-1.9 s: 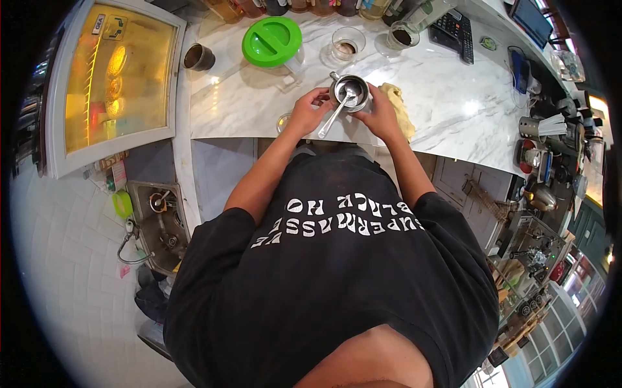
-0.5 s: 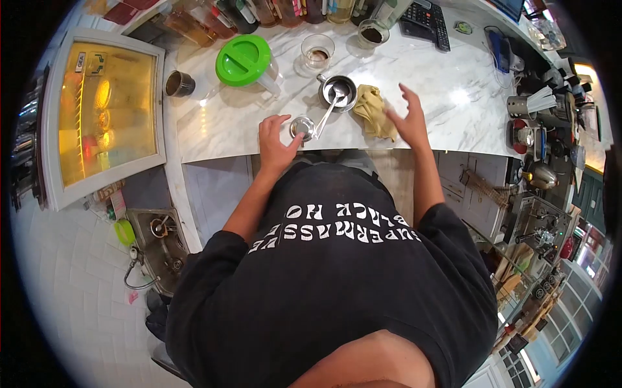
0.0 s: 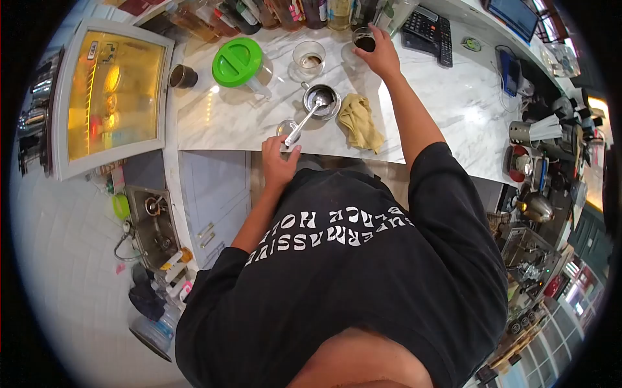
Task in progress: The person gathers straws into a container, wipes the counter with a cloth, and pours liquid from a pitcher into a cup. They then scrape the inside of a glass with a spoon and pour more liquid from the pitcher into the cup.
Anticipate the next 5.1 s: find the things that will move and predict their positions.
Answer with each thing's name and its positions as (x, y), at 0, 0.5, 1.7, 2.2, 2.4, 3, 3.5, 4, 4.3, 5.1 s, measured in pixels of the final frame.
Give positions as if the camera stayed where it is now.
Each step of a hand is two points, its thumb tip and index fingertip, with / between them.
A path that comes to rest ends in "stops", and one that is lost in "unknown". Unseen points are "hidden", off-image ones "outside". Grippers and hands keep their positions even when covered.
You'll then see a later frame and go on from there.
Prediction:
glass of coffee grounds: (363, 44) (406, 85) (446, 132) (372, 124) (356, 124) (335, 129) (318, 133) (318, 133) (318, 133) (352, 135)
metal spoon: (305, 120) (305, 120) (305, 120) (305, 120) (305, 120) (305, 120) (305, 120) (314, 114) (323, 117) (386, 123)
yellow cloth: (360, 122) (360, 122) (401, 111) stops
left hand: (297, 147)/(288, 136) (357, 146)/(344, 121) (391, 144)/(396, 125) (318, 157)/(313, 141) (310, 152)/(308, 138) (295, 145)/(293, 134) (285, 144)/(284, 133) (280, 146)/(279, 135) (288, 147)/(287, 136) (357, 143)/(336, 115)
right hand: (354, 49)/(374, 23) (394, 91)/(413, 63) (431, 134)/(460, 108) (364, 130)/(384, 96) (353, 131)/(373, 99) (340, 135)/(363, 103) (336, 133)/(360, 107) (305, 131)/(300, 119) (321, 128)/(316, 119) (404, 129)/(399, 124)

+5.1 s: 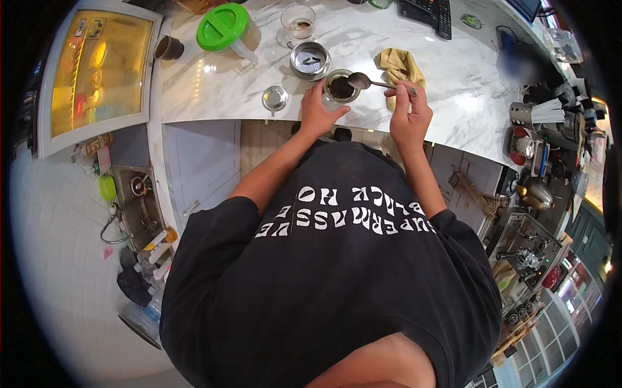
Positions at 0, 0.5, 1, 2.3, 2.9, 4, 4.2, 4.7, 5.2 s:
glass of coffee grounds: (340, 87) (350, 94) (346, 121) (379, 141) (380, 137) (329, 110) (289, 99) (203, 84) (170, 84)
metal spoon: (380, 84) (379, 87) (379, 104) (384, 115) (385, 119) (376, 93) (372, 75) (350, 46) (321, 50)
left hand: (348, 110)/(326, 80) (359, 106)/(333, 81) (344, 117)/(312, 94) (352, 120)/(321, 96) (352, 122)/(321, 96) (338, 111)/(298, 86) (320, 107)/(280, 83) (273, 101)/(238, 80) (257, 93)/(225, 72)
right hand: (399, 89)/(394, 84) (392, 90)/(389, 86) (402, 107)/(396, 101) (406, 116)/(399, 112) (403, 119)/(398, 116) (413, 85)/(399, 83) (416, 70)/(400, 67) (377, 40)/(367, 40) (327, 54)/(324, 50)

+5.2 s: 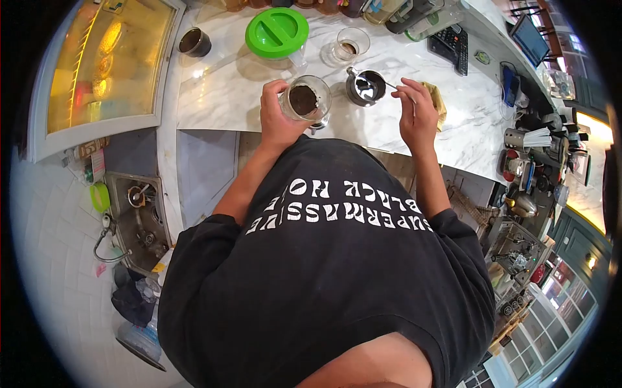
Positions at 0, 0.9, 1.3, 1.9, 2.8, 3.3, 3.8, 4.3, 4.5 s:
glass of coffee grounds: (306, 99) (319, 94) (336, 91) (331, 92) (328, 97) (326, 94) (318, 92) stops
metal spoon: (391, 85) (412, 88) (411, 97) (369, 102) (371, 102) (406, 98) (396, 98) stops
left hand: (318, 113)/(289, 86) (325, 115)/(303, 80) (338, 112)/(322, 71) (338, 107)/(317, 68) (334, 112)/(316, 75) (330, 115)/(314, 78) (325, 113)/(306, 78) (325, 109)/(306, 75) (324, 108)/(306, 74)
right hand: (401, 93)/(399, 88) (430, 104)/(425, 98) (456, 115)/(445, 102) (389, 109)/(386, 102) (407, 103)/(396, 99) (442, 109)/(431, 103) (405, 106)/(406, 102) stops

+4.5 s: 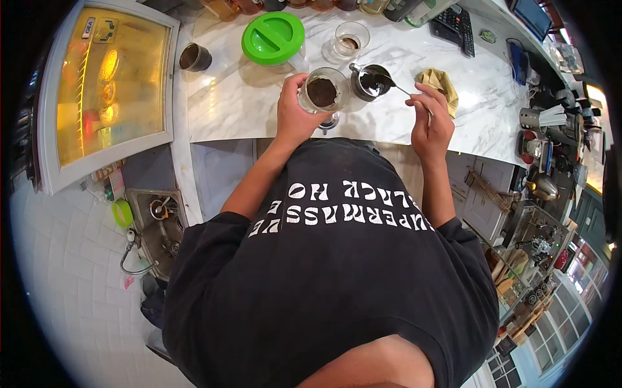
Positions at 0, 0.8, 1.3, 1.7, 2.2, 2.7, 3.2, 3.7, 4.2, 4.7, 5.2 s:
glass of coffee grounds: (324, 91) (321, 90) (326, 93) (325, 94) (324, 96) (323, 98) (329, 98) (326, 97) (324, 95) (333, 97) (356, 114)
metal spoon: (400, 89) (398, 87) (373, 101) (355, 105) (355, 111) (354, 108) (377, 102) (409, 92) (404, 95) (373, 102) (395, 117)
right hand: (411, 100)/(412, 96) (411, 94)/(409, 90) (389, 106)/(387, 102) (371, 110)/(369, 107) (368, 113)/(364, 111) (380, 105)/(369, 102) (411, 102)/(400, 101) (428, 100)/(422, 96) (408, 109)/(408, 102) (396, 104)/(388, 98) (406, 121)/(402, 116)

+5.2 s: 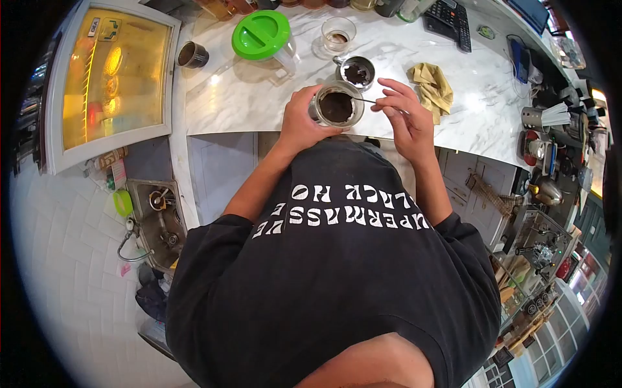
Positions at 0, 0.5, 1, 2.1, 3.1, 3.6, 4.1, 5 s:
glass of coffee grounds: (337, 105) (408, 125) (413, 111) (411, 106) (411, 106) (411, 106) (411, 106) hidden
metal spoon: (365, 101) (460, 139) (452, 123) (449, 112) stops
pitcher with green lid: (262, 38) (262, 38) (262, 38) (262, 38) (262, 38) (259, 42) (272, 68) (398, 111)
left hand: (342, 126)/(326, 88) (412, 146)/(404, 110) (422, 126)/(408, 98) (385, 148)/(366, 124) (245, 102)/(223, 91) (249, 104)/(234, 91) (249, 105)/(232, 91) (288, 102)/(282, 85)
right hand: (382, 108)/(377, 102) (441, 147)/(444, 127) (452, 145)/(461, 129) (483, 130)/(497, 114) (278, 51)/(293, 44) (270, 56)/(275, 72) (306, 93)/(307, 110) (425, 138)/(420, 163)

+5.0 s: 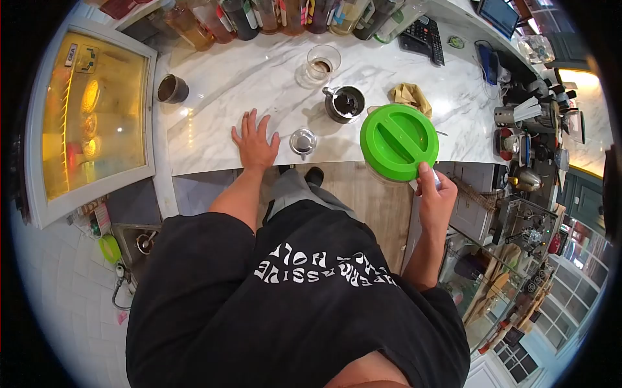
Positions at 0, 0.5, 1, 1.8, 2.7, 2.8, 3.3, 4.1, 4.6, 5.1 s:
pitcher with green lid: (398, 143) (388, 129) (381, 127) (378, 121) (379, 116) (378, 117) (384, 117) (386, 116) (378, 123) (380, 120)
right hand: (422, 163)/(417, 186) (413, 148)/(415, 174) (405, 144)/(408, 165) (403, 138)/(410, 155) (403, 133)/(411, 149) (400, 132)/(410, 149) (406, 131)/(415, 151) (408, 132)/(417, 150) (400, 139)/(410, 152) (405, 134)/(415, 153)

